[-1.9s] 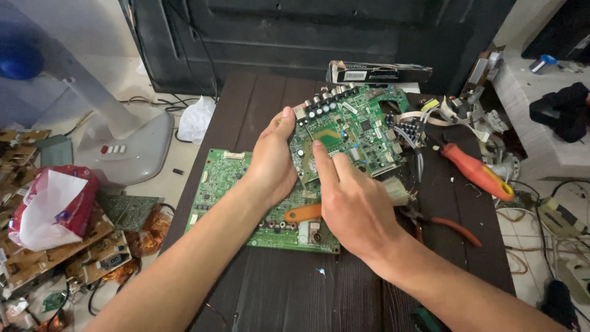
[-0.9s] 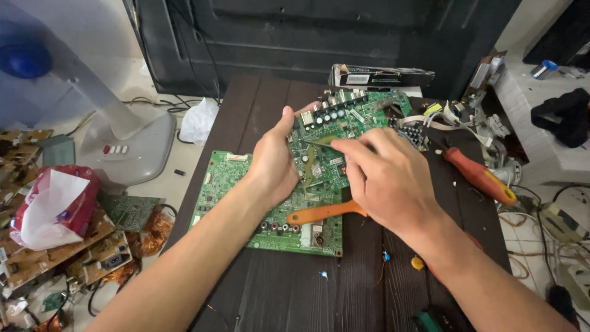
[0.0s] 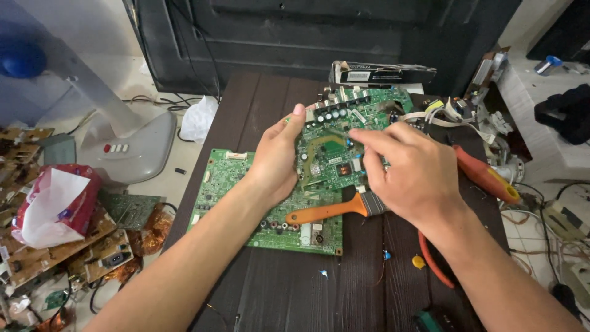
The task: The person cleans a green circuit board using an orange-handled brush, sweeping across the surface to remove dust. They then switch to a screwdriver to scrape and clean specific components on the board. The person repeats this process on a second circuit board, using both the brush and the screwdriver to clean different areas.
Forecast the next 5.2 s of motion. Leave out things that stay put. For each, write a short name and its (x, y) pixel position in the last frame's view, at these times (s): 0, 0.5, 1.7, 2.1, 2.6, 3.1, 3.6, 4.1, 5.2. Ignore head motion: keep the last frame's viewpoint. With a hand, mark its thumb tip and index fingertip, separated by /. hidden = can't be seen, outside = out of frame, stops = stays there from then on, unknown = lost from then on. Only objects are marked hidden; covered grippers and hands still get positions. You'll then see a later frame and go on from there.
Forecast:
small green-handled screwdriver: (348, 134) (359, 135) (358, 151) (358, 154) (340, 142) stops
right hand: (371, 140)/(353, 137) (382, 140)/(367, 139) (362, 157)/(352, 146) (363, 162)/(348, 148) (354, 170)/(337, 152) (350, 177)/(339, 152) (349, 177)/(338, 151) (352, 178)/(339, 152) (362, 171)/(340, 150)

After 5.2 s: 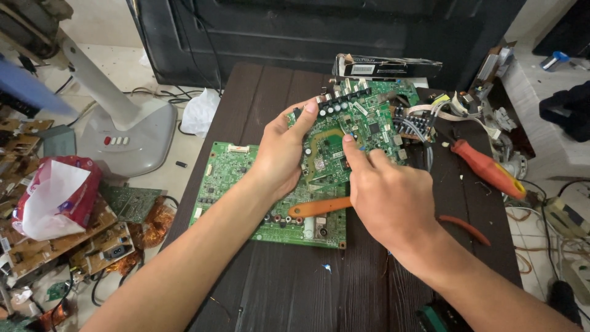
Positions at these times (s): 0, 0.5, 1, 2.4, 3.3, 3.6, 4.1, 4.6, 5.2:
small green-handled screwdriver: (345, 134) (350, 147) (346, 132) (381, 116) (398, 129) (398, 129) (394, 133) (397, 137) (367, 156)
left hand: (314, 104)/(323, 102) (311, 101)/(319, 100) (313, 102)/(320, 101) (335, 117)/(322, 98) (327, 112)/(307, 100) (329, 114)/(308, 101) (329, 116)/(309, 100) (328, 115)/(307, 101) (338, 131)/(307, 100)
right hand: (368, 165)/(345, 143) (356, 158)/(339, 146) (369, 162)/(349, 141) (388, 121)/(381, 116) (376, 126)/(397, 128) (376, 125)/(398, 128) (371, 130)/(394, 130) (369, 131)/(391, 136) (339, 138)/(372, 146)

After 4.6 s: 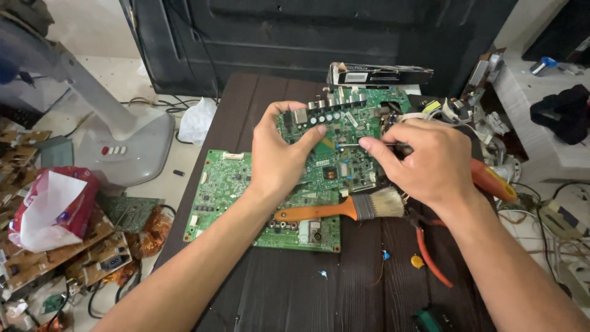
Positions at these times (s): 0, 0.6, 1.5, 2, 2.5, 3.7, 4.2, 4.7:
small green-handled screwdriver: (390, 145) (361, 164) (383, 143) (378, 144) (377, 146) (361, 159) (358, 160) (355, 159)
left hand: (323, 125)/(302, 112) (333, 140)/(302, 111) (325, 149)/(296, 108) (329, 150)/(298, 108) (322, 144)/(295, 110) (305, 110)/(305, 117) stops
right hand: (363, 140)/(385, 145) (334, 147)/(366, 155) (366, 142)/(382, 147) (368, 141)/(379, 143) (364, 142)/(375, 144) (342, 159)/(357, 157) (342, 160)/(357, 159) (348, 158)/(354, 161)

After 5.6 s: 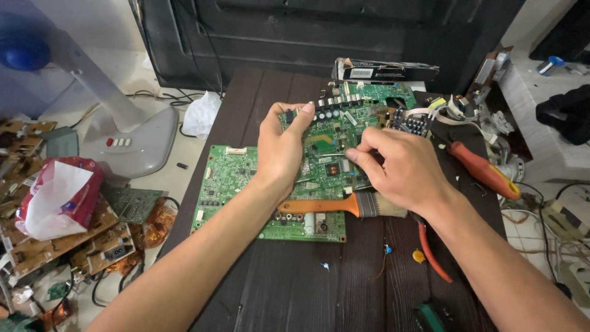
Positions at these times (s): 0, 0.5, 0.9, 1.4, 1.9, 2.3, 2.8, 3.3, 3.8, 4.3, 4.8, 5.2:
small green-handled screwdriver: (350, 154) (345, 154) (347, 155) (346, 154) (345, 154) (344, 154) (371, 145) (343, 155) (344, 160) (344, 159) (344, 153) (345, 153)
right hand: (350, 152)/(363, 158) (350, 151)/(360, 162) (351, 152)/(364, 161) (350, 154)/(365, 160) (347, 153)/(362, 155) (347, 150)/(361, 153) (351, 152)/(359, 151) (317, 158)/(333, 156) (328, 154)/(326, 151) (320, 151)/(319, 148) stops

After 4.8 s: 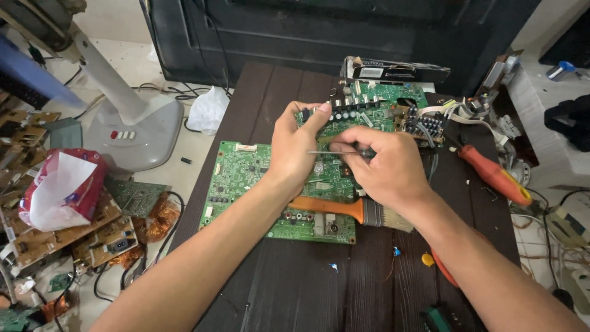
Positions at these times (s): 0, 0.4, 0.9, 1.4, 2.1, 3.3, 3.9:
small green-handled screwdriver: (357, 153) (357, 153) (391, 155) (399, 149) (396, 150) (390, 161) (404, 149)
left hand: (324, 102)/(321, 112) (320, 104)/(318, 111) (326, 108)/(324, 111) (343, 129)/(324, 106) (340, 124)/(322, 107) (335, 119)/(317, 108) (333, 119)/(318, 109)
right hand: (336, 144)/(331, 143) (336, 148)/(331, 145) (357, 142)/(351, 137) (371, 169)/(400, 153) (358, 161)/(395, 147) (370, 171)/(369, 156) (378, 158)/(381, 156)

